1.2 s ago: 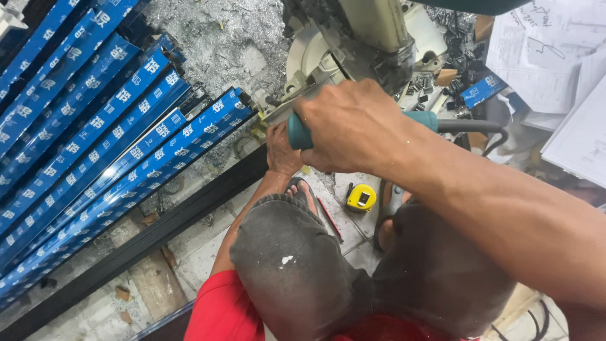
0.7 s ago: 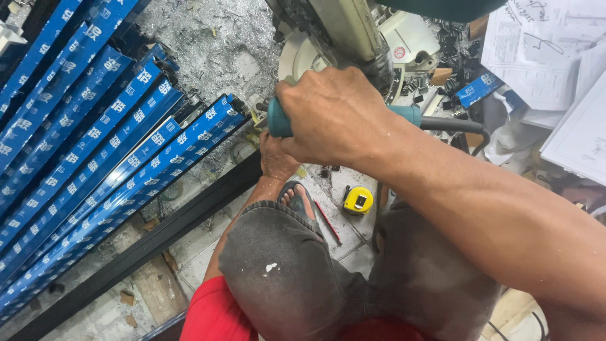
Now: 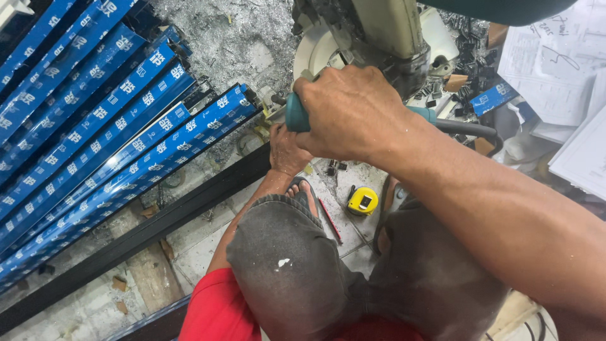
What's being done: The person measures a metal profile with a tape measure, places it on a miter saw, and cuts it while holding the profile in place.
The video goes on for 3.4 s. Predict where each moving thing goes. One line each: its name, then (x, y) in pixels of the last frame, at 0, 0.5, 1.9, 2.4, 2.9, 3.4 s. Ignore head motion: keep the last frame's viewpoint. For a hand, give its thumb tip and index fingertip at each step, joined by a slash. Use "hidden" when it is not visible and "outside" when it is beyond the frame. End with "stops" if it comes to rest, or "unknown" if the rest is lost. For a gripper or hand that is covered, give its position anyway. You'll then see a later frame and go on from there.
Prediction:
miter saw with teal handle: (383, 49) (384, 56) (375, 62) stops
left hand: (315, 138)/(308, 138) (320, 139)/(311, 138) (324, 144)/(308, 123) stops
right hand: (303, 135)/(317, 105) (290, 141)/(300, 100) (293, 142)/(303, 112) stops

